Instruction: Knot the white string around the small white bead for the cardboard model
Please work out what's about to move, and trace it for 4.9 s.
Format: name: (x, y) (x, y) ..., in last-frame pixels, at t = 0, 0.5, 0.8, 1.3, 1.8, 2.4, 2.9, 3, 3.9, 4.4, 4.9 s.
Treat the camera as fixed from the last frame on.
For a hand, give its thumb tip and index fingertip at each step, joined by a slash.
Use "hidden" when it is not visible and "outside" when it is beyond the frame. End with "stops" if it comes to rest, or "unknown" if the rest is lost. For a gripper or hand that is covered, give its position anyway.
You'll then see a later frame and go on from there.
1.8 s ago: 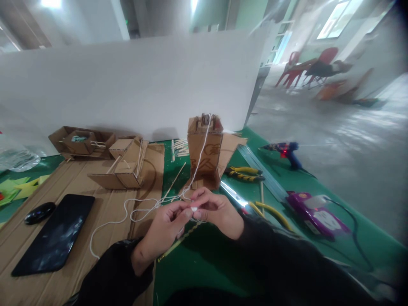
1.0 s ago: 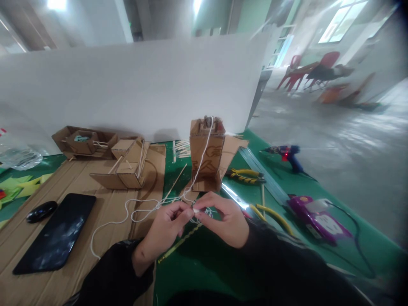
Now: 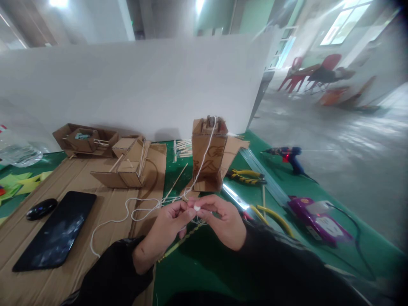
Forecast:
small white bead: (197, 207) (194, 208) (191, 204) (184, 201) (193, 209) (205, 227) (188, 202) (190, 204) (192, 216) (194, 212) (181, 195)
white string: (200, 220) (202, 219) (205, 221) (200, 213) (207, 216) (198, 211) (195, 214) (196, 214) (206, 219) (210, 219) (193, 218)
left hand: (194, 209)/(191, 218) (192, 208)/(197, 207) (188, 205)/(193, 203) (182, 202)/(189, 201) (194, 210)/(198, 211) (206, 228)/(209, 232) (189, 204)/(192, 204) (189, 205)/(194, 206) (191, 214)/(195, 220) (194, 212)/(196, 211) (181, 196)/(185, 194)
right hand: (197, 211)/(195, 206) (195, 213)/(191, 200) (184, 235)/(182, 208) (201, 207)/(206, 221) (206, 198)/(210, 209) (199, 210)/(204, 222) (199, 219)/(196, 228) (198, 220)/(199, 233) (199, 206)/(198, 213) (202, 201)/(201, 208) (199, 230)/(201, 238)

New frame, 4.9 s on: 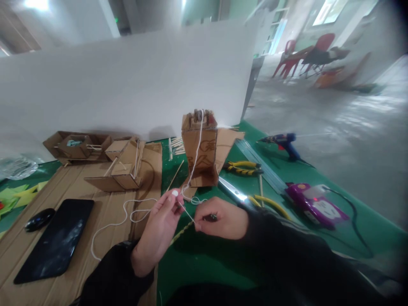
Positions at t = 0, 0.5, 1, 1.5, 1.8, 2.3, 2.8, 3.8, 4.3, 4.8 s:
small white bead: (175, 193) (176, 194) (175, 199) (189, 212) (186, 210) (190, 216) (204, 230) (189, 205) (196, 214) (201, 223)
white string: (189, 215) (187, 219) (191, 202) (207, 216) (207, 216) (209, 216) (213, 212) (199, 223) (201, 208) (202, 197)
left hand: (176, 193)/(179, 192) (177, 195)/(179, 192) (172, 196)/(177, 197) (187, 209)/(193, 209) (185, 208)/(191, 208) (189, 212)/(193, 209) (206, 229)/(207, 217) (187, 204)/(189, 201) (195, 212)/(199, 210) (199, 219)/(203, 220)
right hand: (196, 225)/(198, 234) (195, 231)/(195, 240) (202, 204)/(205, 212) (203, 198)/(207, 206) (202, 201)/(207, 208) (203, 195)/(207, 202) (207, 186)/(209, 195) (210, 230)/(211, 242) (209, 222)/(215, 232) (205, 217)/(208, 224)

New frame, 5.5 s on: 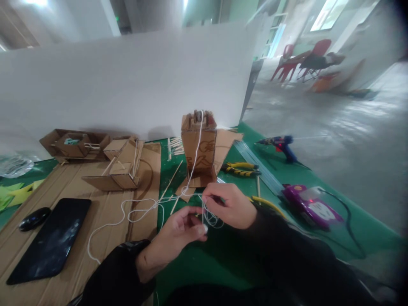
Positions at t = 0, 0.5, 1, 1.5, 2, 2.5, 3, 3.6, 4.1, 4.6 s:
small white bead: (205, 229) (191, 207) (193, 213) (197, 217) (195, 214) (196, 211) (194, 207) (191, 207) (198, 214) (198, 214)
white string: (210, 218) (196, 219) (200, 197) (202, 211) (208, 219) (207, 221) (198, 198) stops
left hand: (207, 228)/(205, 214) (190, 205)/(193, 203) (194, 210)/(195, 208) (197, 215)/(199, 215) (196, 210)/(195, 212) (197, 208)/(197, 202) (194, 205)/(194, 203) (190, 206)/(194, 203) (198, 213)/(200, 210) (198, 214)/(200, 209)
right hand: (205, 198)/(206, 205) (203, 226)/(206, 237) (201, 217)/(202, 227) (204, 210)/(203, 217) (204, 205)/(206, 212) (202, 209)/(205, 218) (200, 213)/(202, 221) (196, 211)/(205, 221) (198, 206)/(197, 215) (198, 209)/(197, 215)

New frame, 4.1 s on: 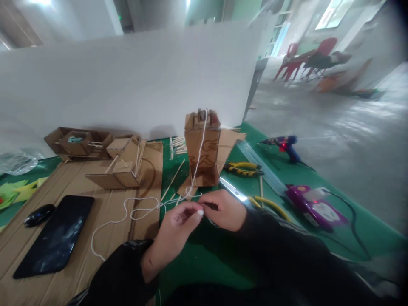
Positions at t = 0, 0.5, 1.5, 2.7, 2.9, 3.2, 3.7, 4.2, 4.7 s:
small white bead: (201, 212) (200, 213) (195, 210) (204, 224) (206, 224) (200, 216) (178, 203) (196, 228) (202, 231)
white string: (198, 196) (198, 197) (198, 194) (212, 221) (213, 222) (211, 223) (209, 217) (213, 219) (190, 215)
left hand: (200, 212)/(203, 209) (200, 213)/(203, 208) (200, 209)/(198, 211) (205, 227)/(198, 227) (208, 225)/(199, 226) (205, 218)/(195, 220) (177, 204)/(173, 205) (195, 228)/(198, 224) (204, 233)/(206, 230)
right hand: (200, 205)/(200, 214) (200, 208)/(200, 214) (199, 209)/(200, 216) (197, 207)/(199, 215) (195, 200)/(197, 208) (193, 201)/(198, 210) (203, 195)/(205, 204) (200, 194)/(204, 204) (193, 215)/(197, 222)

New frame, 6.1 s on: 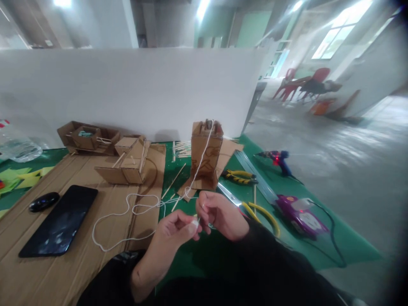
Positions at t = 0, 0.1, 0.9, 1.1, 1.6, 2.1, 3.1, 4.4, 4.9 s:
small white bead: (196, 222) (198, 225) (203, 230) (202, 229) (199, 226) (182, 208) (189, 222) (186, 230) (188, 234)
white string: (199, 216) (199, 217) (196, 216) (196, 217) (194, 216) (187, 217) (193, 218) (193, 236) (197, 235)
left hand: (196, 223)/(195, 226) (199, 224)/(195, 228) (201, 228)/(200, 230) (200, 226)/(197, 226) (197, 222)/(201, 219) (180, 206)/(181, 203) (190, 222)/(189, 216) (189, 232)/(184, 226) (189, 232)/(191, 231)
right hand: (202, 200)/(208, 209) (202, 200)/(207, 208) (190, 202)/(192, 208) (186, 204)/(190, 210) (187, 201)/(188, 208) (191, 219)/(196, 230) (195, 216)/(197, 224) (198, 237)/(195, 246) (202, 230)/(204, 239)

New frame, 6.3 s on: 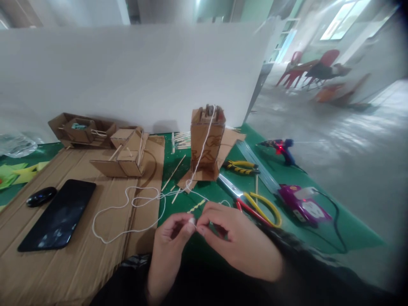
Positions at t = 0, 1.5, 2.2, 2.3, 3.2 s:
small white bead: (192, 221) (202, 230) (187, 179) (186, 179) (199, 198)
white string: (217, 228) (199, 222) (192, 180) (192, 180) (223, 212)
left hand: (191, 222)/(192, 218) (204, 229)/(196, 228) (188, 180)/(188, 175) (188, 180)/(187, 175) (200, 198)/(202, 197)
right hand: (201, 225)/(199, 236) (201, 213)/(203, 221) (194, 183)/(196, 192) (194, 182)/(194, 190) (196, 186)/(196, 192)

